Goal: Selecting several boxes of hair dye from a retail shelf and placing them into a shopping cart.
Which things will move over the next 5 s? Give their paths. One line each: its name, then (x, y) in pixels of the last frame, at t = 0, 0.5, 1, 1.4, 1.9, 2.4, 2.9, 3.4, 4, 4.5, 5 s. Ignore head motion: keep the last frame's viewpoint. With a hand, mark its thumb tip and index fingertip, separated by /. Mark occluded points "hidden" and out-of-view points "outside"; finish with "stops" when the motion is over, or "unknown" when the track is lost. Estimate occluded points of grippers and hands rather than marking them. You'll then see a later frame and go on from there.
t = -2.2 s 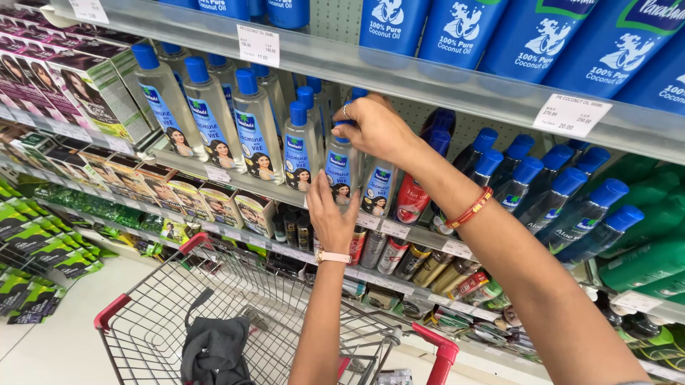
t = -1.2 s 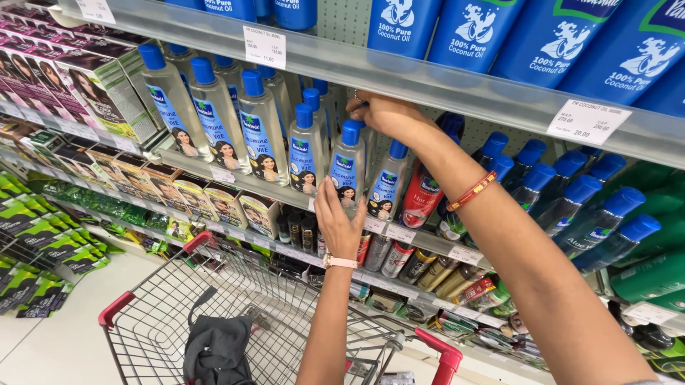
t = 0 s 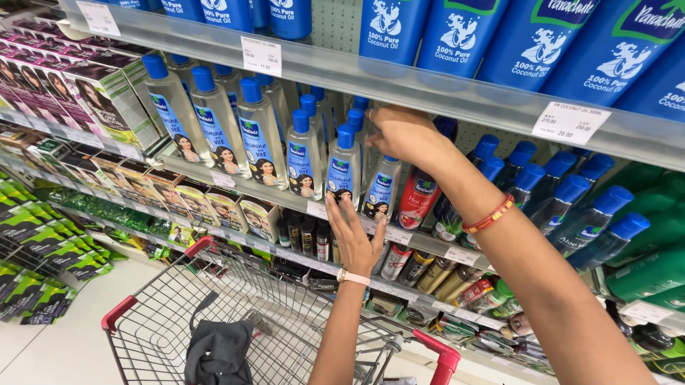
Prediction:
left hand: (382, 217)/(343, 194) (385, 218)/(354, 192) (388, 220)/(356, 193) (388, 221)/(357, 194) (385, 221)/(355, 194) (385, 227)/(354, 203) (382, 228)/(358, 202) (378, 229)/(359, 204) (375, 230)/(358, 207) (372, 234)/(355, 207) (368, 266)/(350, 236)
right hand: (369, 144)/(373, 121) (382, 170)/(377, 155) (378, 172)/(372, 157) (372, 167)/(367, 142) (371, 156)/(371, 136) (358, 129)/(355, 106) (358, 115)/(347, 107) (356, 112)/(339, 98) (330, 131)/(327, 123) (345, 203)/(335, 187) (371, 265)/(364, 242)

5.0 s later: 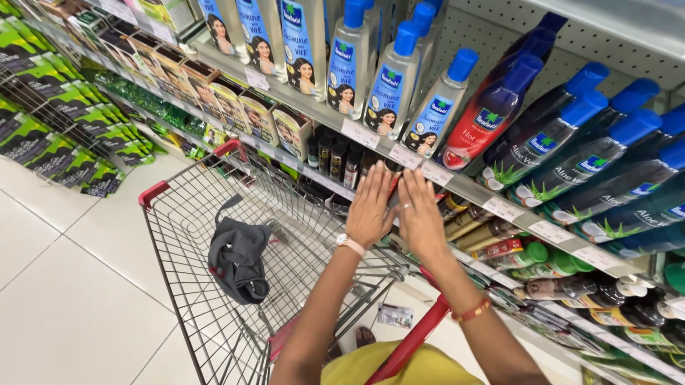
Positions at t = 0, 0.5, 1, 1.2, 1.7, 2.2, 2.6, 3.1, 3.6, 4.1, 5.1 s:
wire shopping cart with red handle: (276, 262) (291, 263) (297, 266) (290, 264) (255, 264) (246, 262) (235, 252) (193, 215) (158, 189) (106, 169) (60, 133)
left hand: (397, 206)/(387, 169) (375, 252)/(370, 243) (378, 249)/(373, 245) (377, 247)/(372, 242) (370, 244)/(363, 239) (367, 246)/(357, 239) (352, 239)/(351, 235) (284, 187)/(283, 185) (257, 172)/(261, 176) (209, 151)/(213, 149) (166, 124)/(170, 125)
right hand: (401, 206)/(401, 179) (390, 276)/(383, 250) (392, 268)/(385, 252) (388, 263)/(384, 249) (378, 253)/(378, 248) (377, 253)/(376, 251) (360, 251)/(361, 246) (292, 217)/(305, 195) (269, 187)/(269, 175) (224, 166)/(221, 151) (172, 135)/(171, 123)

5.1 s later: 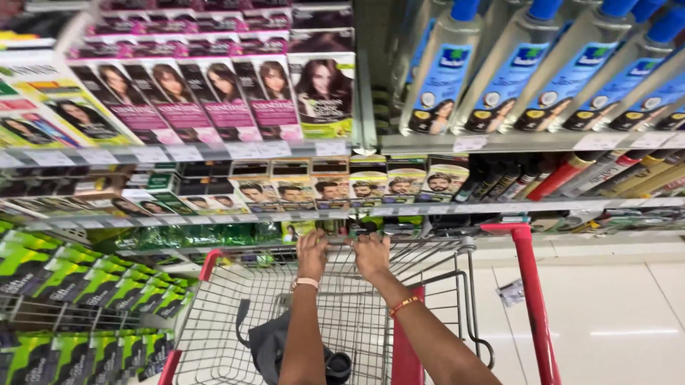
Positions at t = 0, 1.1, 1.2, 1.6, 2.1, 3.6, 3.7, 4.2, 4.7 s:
wire shopping cart with red handle: (334, 326) (221, 321) (213, 322) (181, 324) (158, 320) (128, 327) (127, 325) (110, 319) (83, 299)
left hand: (325, 247)/(328, 244) (238, 247)/(239, 243) (230, 249)/(233, 245) (199, 246)/(201, 242) (232, 232)/(236, 225) (196, 237)/(197, 235) (195, 237)/(197, 234) (185, 236)/(191, 239) (170, 251)/(174, 257)
right hand: (362, 252)/(346, 242) (265, 254)/(253, 243) (260, 251)/(247, 242) (228, 249)/(215, 239) (255, 236)/(240, 227) (200, 215)/(188, 188) (198, 213)/(189, 186) (192, 205)/(196, 183) (190, 202)/(193, 181)

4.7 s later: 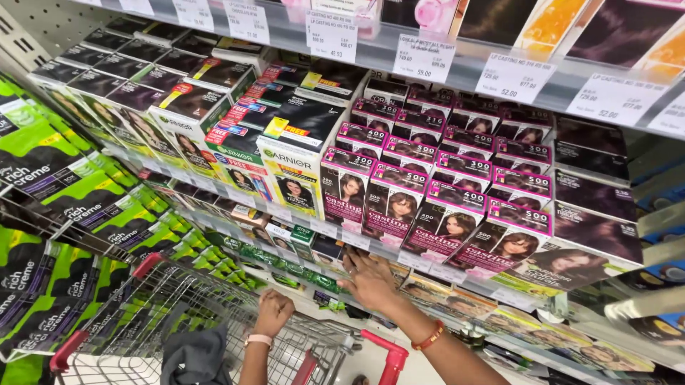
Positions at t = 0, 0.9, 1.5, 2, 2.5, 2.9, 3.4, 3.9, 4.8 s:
wire shopping cart with red handle: (219, 337) (216, 318) stops
left hand: (291, 305)/(290, 310) (332, 277)/(327, 268) (339, 272)/(341, 250) (354, 273)/(356, 264) (421, 278)/(424, 255) (420, 278)/(425, 256) (426, 276)/(418, 257) (430, 269)/(422, 253) (435, 270)/(422, 257)
right hand: (340, 282)/(346, 257) (346, 285)/(348, 256) (347, 286)/(343, 264) (370, 288)/(369, 277) (438, 285)/(444, 272) (447, 289)/(456, 275) (449, 286)/(466, 275) (452, 280)/(466, 267) (449, 290)/(468, 271)

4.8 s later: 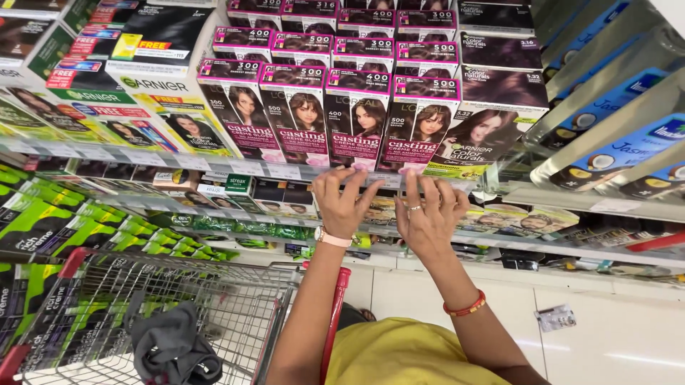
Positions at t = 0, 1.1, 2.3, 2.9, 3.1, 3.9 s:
right hand: (398, 197)/(411, 173) (397, 191)/(406, 174) (401, 195)/(409, 175) (404, 197)/(410, 182) (405, 196)/(411, 182) (403, 198)/(409, 191)

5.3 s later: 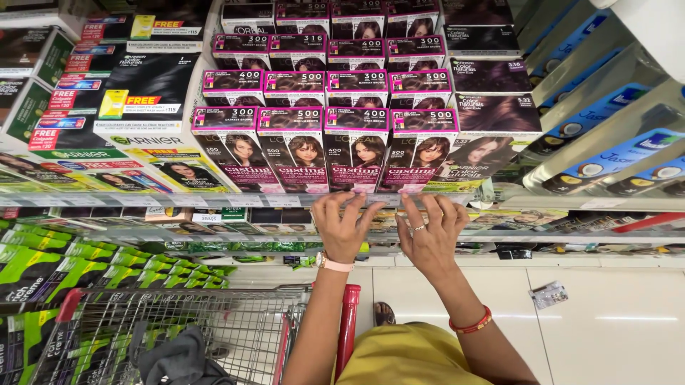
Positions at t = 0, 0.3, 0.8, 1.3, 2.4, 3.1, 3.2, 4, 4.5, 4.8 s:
left hand: (379, 204)/(362, 196) (381, 201)/(363, 194) (381, 199)/(363, 195) (382, 195)/(362, 199) (382, 196)/(362, 199) (370, 213)/(362, 199) (371, 217)/(362, 200) (370, 230)/(359, 204) (369, 182)/(360, 154) (369, 176)/(360, 97)
right hand: (399, 216)/(404, 197) (403, 215)/(406, 195) (403, 217)/(405, 196) (401, 218)/(403, 196) (403, 215)/(408, 200) (384, 221)/(387, 200) (383, 223)/(386, 200) (383, 232)/(388, 205) (399, 178)/(438, 121) (418, 173)/(437, 94)

